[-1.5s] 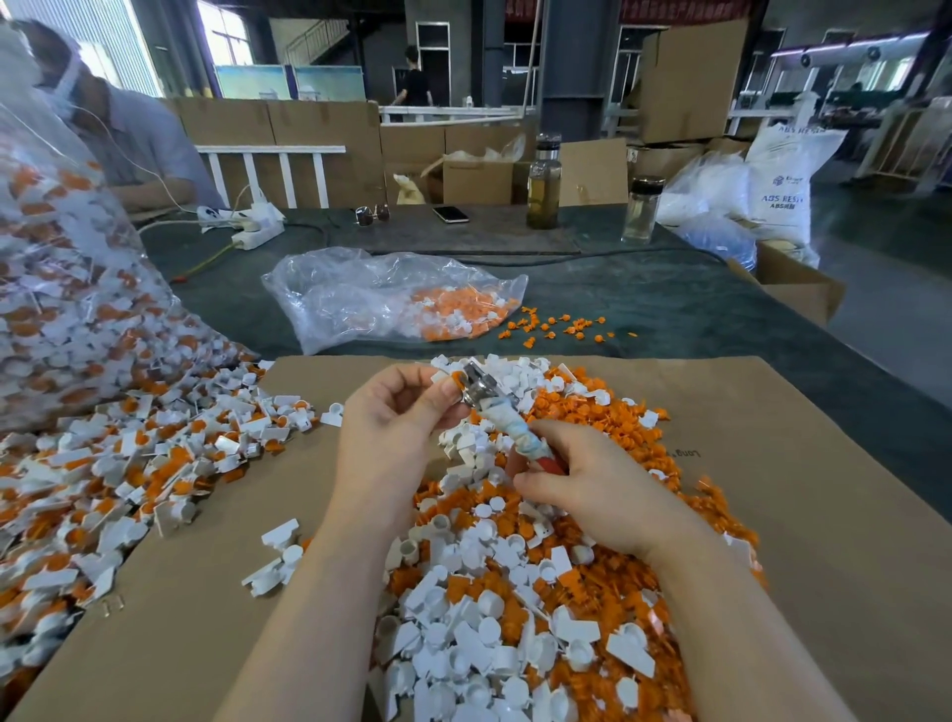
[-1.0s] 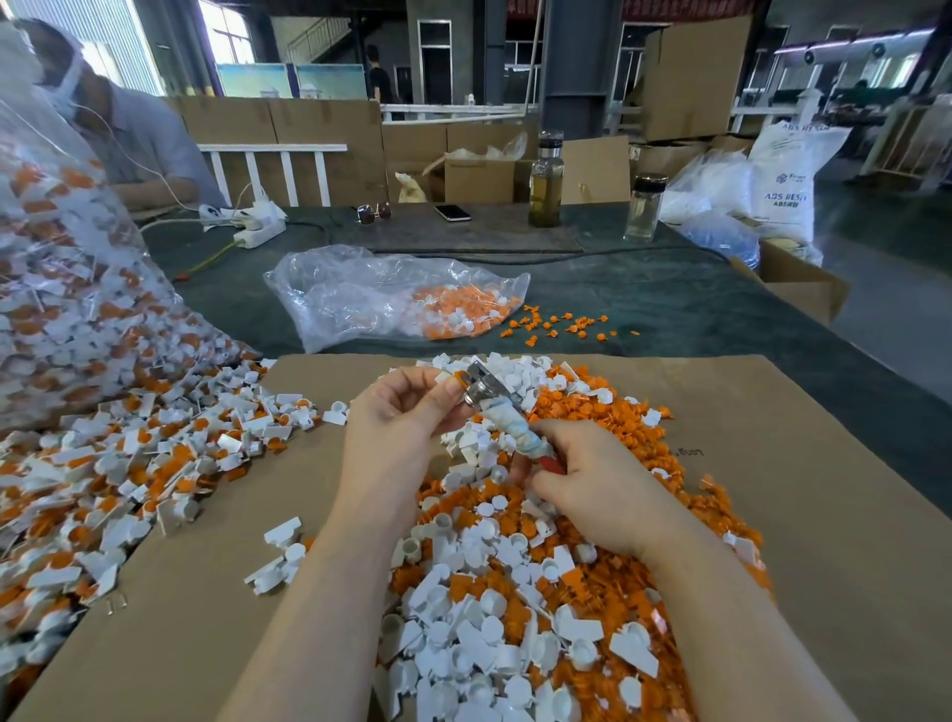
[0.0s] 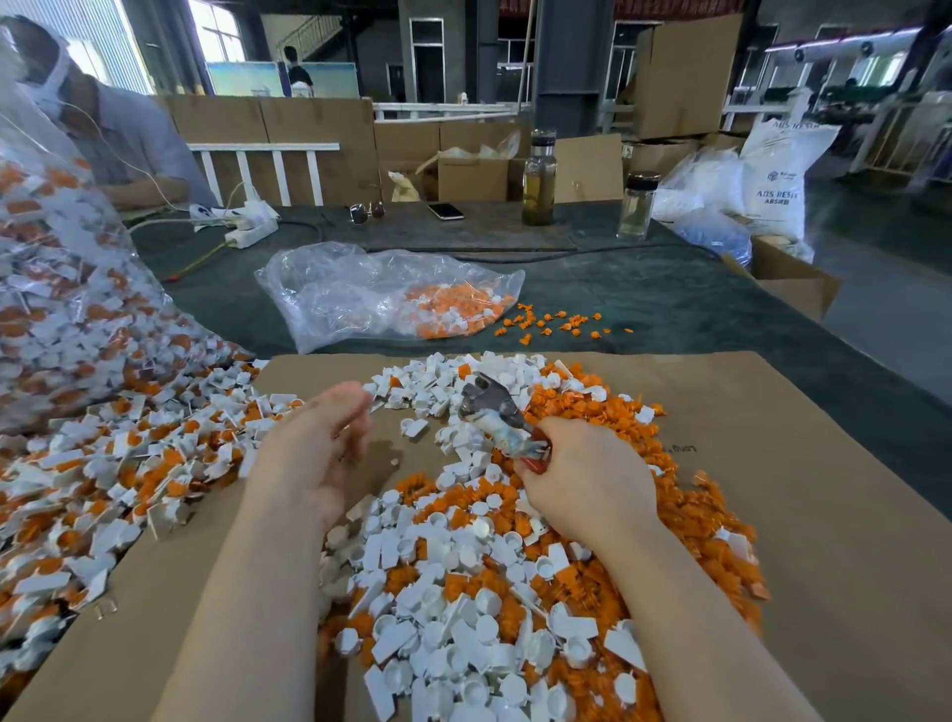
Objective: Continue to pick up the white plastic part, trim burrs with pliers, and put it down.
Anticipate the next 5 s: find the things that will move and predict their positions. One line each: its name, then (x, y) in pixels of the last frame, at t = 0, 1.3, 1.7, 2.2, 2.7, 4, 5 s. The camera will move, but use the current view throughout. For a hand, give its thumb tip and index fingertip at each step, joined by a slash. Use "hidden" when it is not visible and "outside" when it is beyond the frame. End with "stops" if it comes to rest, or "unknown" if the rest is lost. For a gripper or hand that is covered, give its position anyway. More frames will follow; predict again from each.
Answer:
pliers with taped red handles: (506, 429) (536, 377) (541, 367) (544, 364) (543, 364) (514, 412) (512, 410)
white plastic part: hidden (478, 412) (476, 396) (495, 395) (506, 400) (451, 376) (404, 390)
left hand: (364, 390)/(360, 390) (477, 415)/(477, 411) (482, 399)/(479, 399) (501, 405)/(496, 403) (520, 401)/(516, 398) (458, 382)/(456, 381) (409, 396)/(413, 394)
right hand: (514, 451)/(535, 458) (518, 414)/(526, 405) (511, 402)/(521, 396) (518, 398)/(533, 395) (521, 404)/(538, 402) (508, 469)/(502, 433) (521, 458)/(515, 454)

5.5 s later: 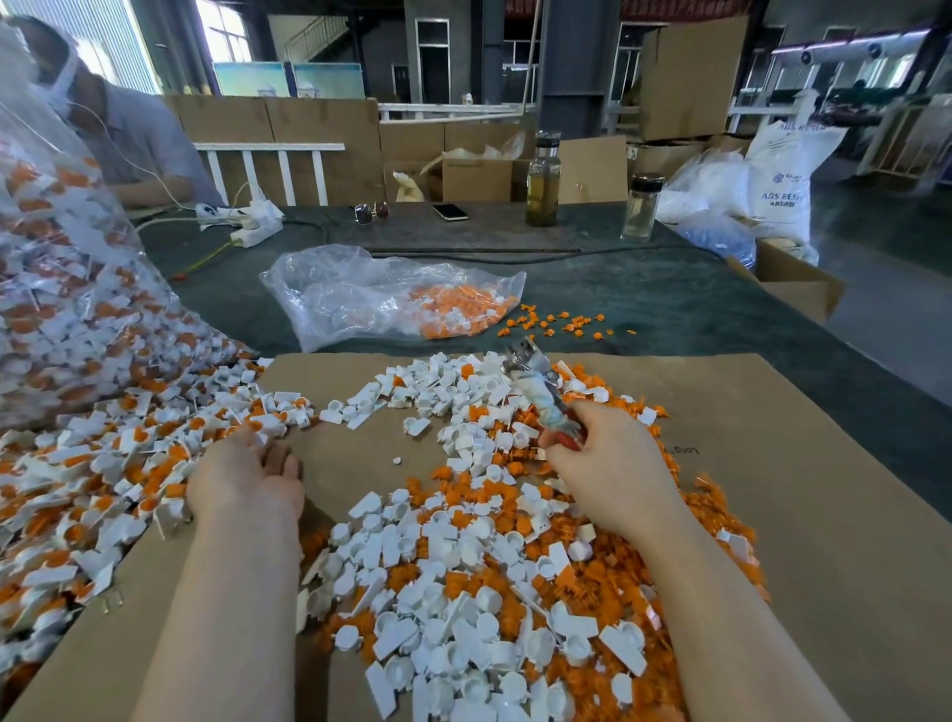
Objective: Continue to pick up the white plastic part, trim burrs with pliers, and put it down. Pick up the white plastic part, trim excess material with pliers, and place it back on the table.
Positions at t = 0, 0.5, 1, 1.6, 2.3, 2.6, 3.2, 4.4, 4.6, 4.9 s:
pliers with taped red handles: (544, 397) (507, 431) (499, 439) (509, 413) (542, 368) (544, 367) (545, 366) (539, 377) (537, 374) (516, 397)
white plastic part: hidden hidden hidden (417, 436) (480, 393) (498, 397) (508, 402) (478, 384) (475, 382) (454, 373)
right hand: (547, 435)/(551, 446) (529, 454)/(537, 463) (515, 460)/(529, 461) (508, 438)/(528, 429) (515, 404)/(525, 394) (516, 401)/(532, 394) (522, 405)/(535, 398) (520, 415)/(519, 408) (516, 417)/(517, 414) (502, 453)/(502, 432)

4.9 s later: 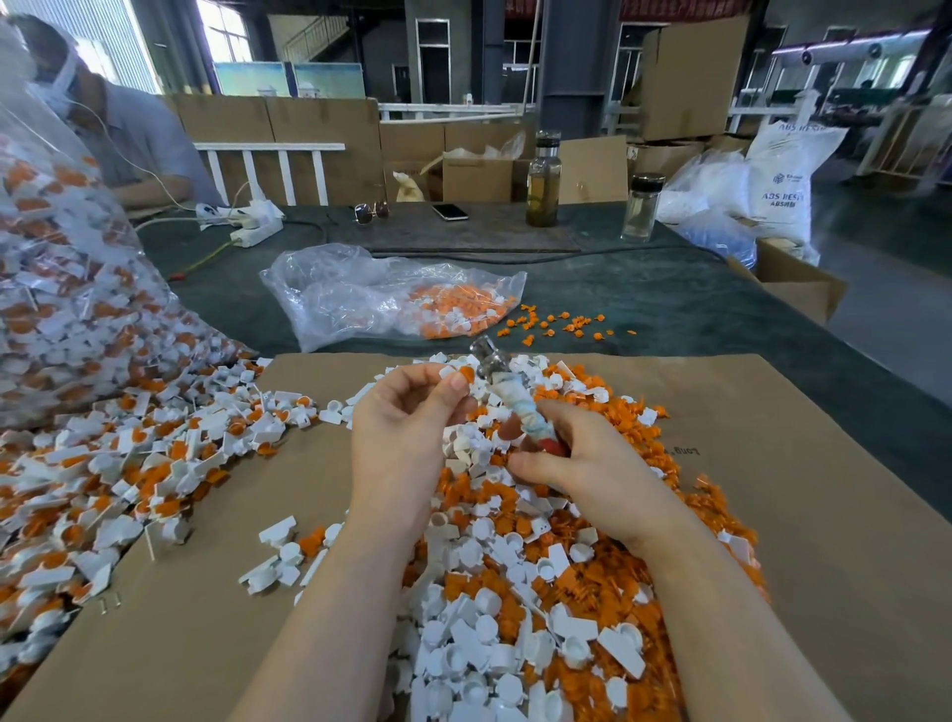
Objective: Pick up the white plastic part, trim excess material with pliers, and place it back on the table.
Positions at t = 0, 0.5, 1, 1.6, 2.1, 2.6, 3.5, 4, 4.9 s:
pliers with taped red handles: (516, 397) (508, 415) (502, 415) (544, 391) (516, 435) (521, 429) (542, 379) (544, 377) (553, 364)
white plastic part: (454, 374) (446, 370) (441, 370) (281, 417) hidden hidden hidden hidden hidden
white plastic part: hidden hidden hidden hidden hidden hidden (469, 412) (471, 411) (498, 402)
left hand: (459, 376)/(458, 378) (451, 375)/(454, 375) (451, 376)/(450, 375) (275, 419)/(288, 415) (288, 386)/(282, 384) (434, 450)/(462, 407) (470, 436)/(483, 396) (463, 424)/(474, 402) (508, 411)/(493, 404)
right hand: (502, 454)/(502, 433) (499, 466)/(497, 457) (514, 467)/(495, 468) (539, 427)/(542, 434) (538, 466)/(541, 473) (531, 459)/(539, 456) (519, 423)/(533, 405) (525, 412)/(529, 402) (519, 398)/(532, 395)

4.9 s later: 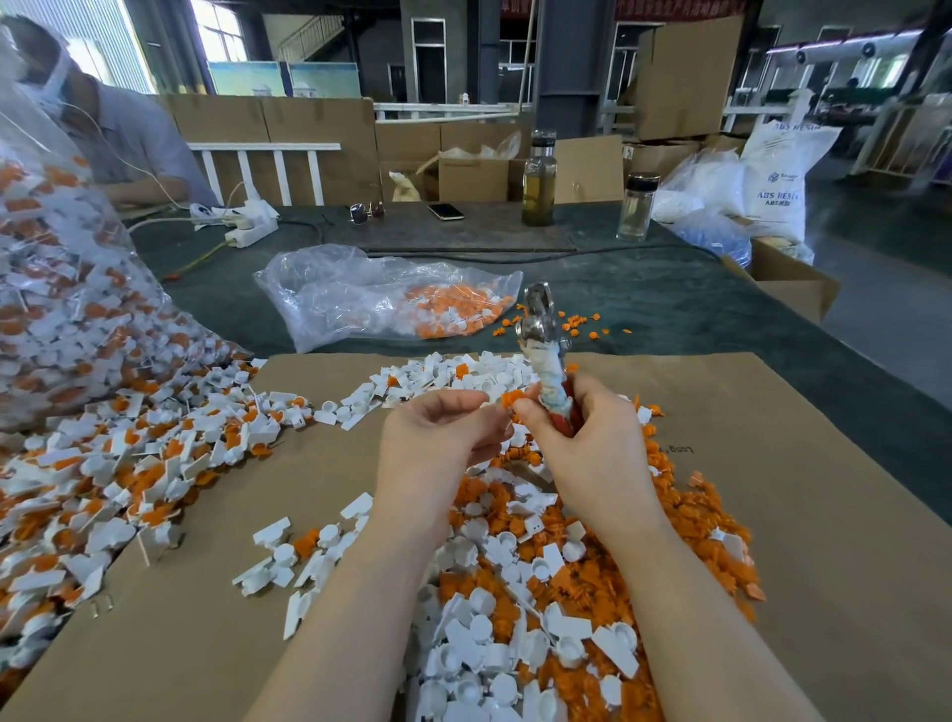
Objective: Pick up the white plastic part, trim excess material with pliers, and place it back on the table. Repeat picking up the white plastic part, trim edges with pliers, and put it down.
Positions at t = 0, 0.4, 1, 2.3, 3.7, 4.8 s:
pliers with taped red handles: (547, 363) (548, 363) (532, 370) (509, 418) (533, 417) (490, 448)
white plastic part: (492, 402) (500, 396) (498, 397) (447, 376) hidden hidden
left hand: (503, 411)/(488, 404) (512, 408)/(503, 390) (510, 396)/(506, 387) (461, 386)/(453, 374) (294, 387)/(297, 386) (453, 451)/(446, 466)
right hand: (514, 398)/(527, 394) (518, 399)/(535, 394) (516, 411)/(523, 398) (515, 472)/(500, 469) (539, 448)/(549, 446) (508, 473)/(502, 459)

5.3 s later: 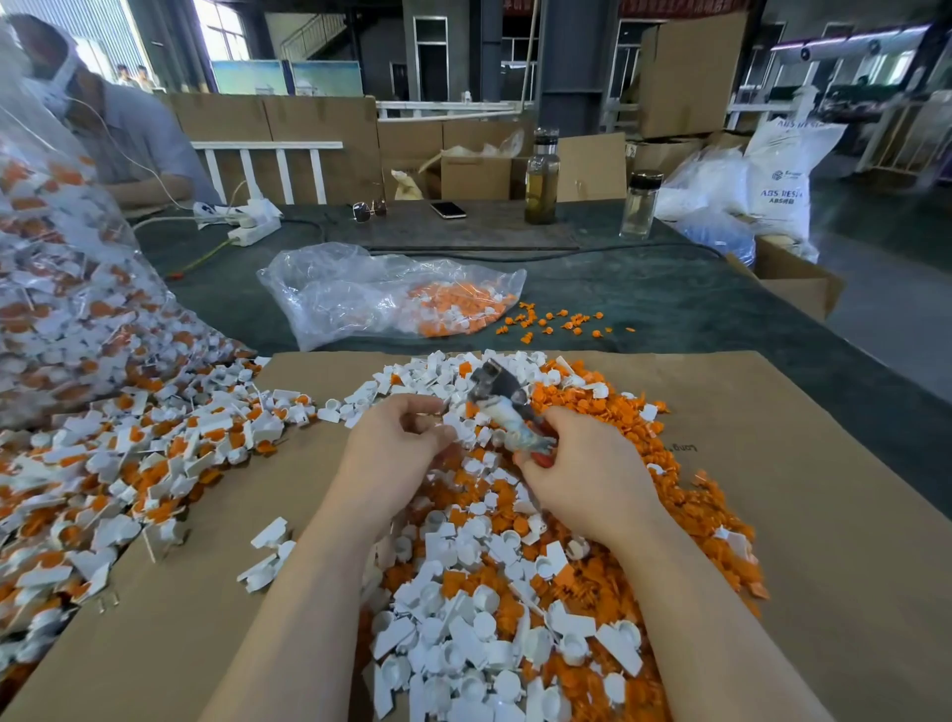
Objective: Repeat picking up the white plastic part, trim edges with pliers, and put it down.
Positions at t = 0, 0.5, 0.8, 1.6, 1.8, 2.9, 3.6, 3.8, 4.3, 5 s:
pliers with taped red handles: (512, 417) (534, 381) (548, 370) (544, 372) (544, 369) (520, 399) (509, 412) (507, 412) (536, 398) (481, 435)
white plastic part: (443, 421) (484, 410) (479, 398) (499, 395) (509, 397) (461, 374) (450, 369) (449, 371) (267, 413) hidden
left hand: (450, 421)/(448, 400) (485, 415)/(474, 417) (486, 403)/(486, 392) (504, 400)/(500, 400) (516, 399)/(510, 400) (464, 376)/(464, 381) (456, 375)/(458, 379) (456, 379)/(457, 380) (266, 416)/(276, 407) (346, 383)/(350, 379)
right hand: (513, 446)/(530, 443) (512, 425)/(531, 410) (521, 405)/(528, 396) (514, 403)/(535, 398) (517, 402)/(535, 398) (505, 449)/(509, 438) (508, 461)/(495, 459) (508, 461)/(496, 458) (533, 435)/(543, 441) (480, 469)/(494, 462)

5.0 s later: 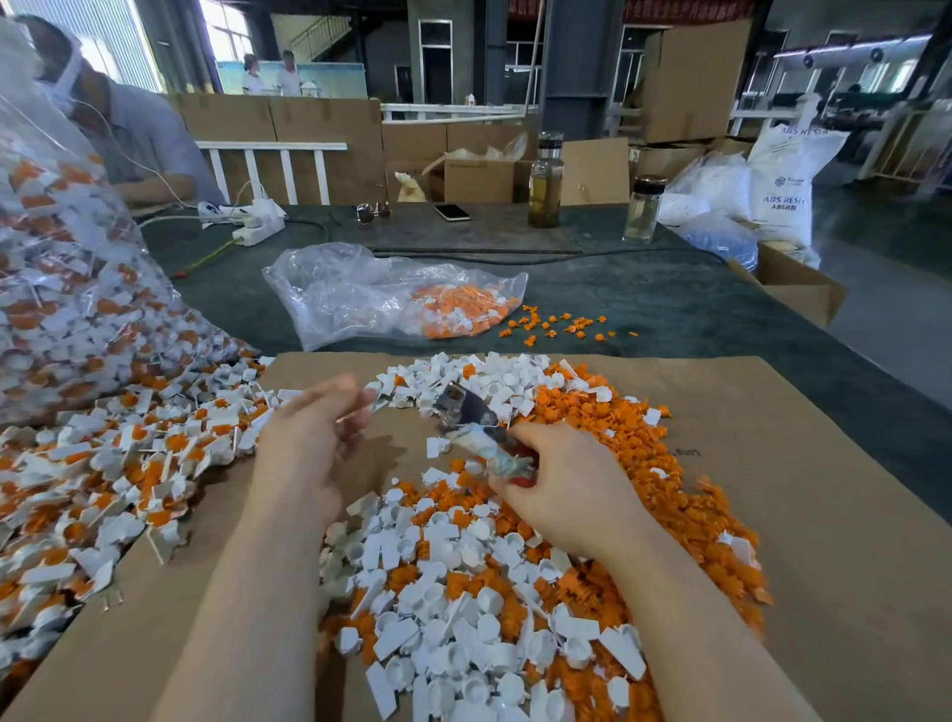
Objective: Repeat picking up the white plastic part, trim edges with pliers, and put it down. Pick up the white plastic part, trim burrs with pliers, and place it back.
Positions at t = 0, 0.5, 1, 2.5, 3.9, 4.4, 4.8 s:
pliers with taped red handles: (485, 438) (502, 420) (534, 388) (570, 367) (541, 381) (520, 411) (514, 413)
white plastic part: hidden (441, 443) (449, 453) (515, 389) (481, 383) (464, 374) (456, 374)
left hand: (351, 383)/(355, 380) (436, 450)/(449, 443) (453, 459)/(466, 449) (519, 395)/(522, 391) (486, 384)/(482, 385) (470, 378)/(471, 377) (462, 379)/(466, 379)
right hand: (483, 471)/(497, 464) (489, 453)/(509, 451) (515, 424)/(525, 416) (532, 390)/(552, 393) (518, 424)/(525, 413) (505, 463)/(508, 452) (511, 459)/(495, 457)

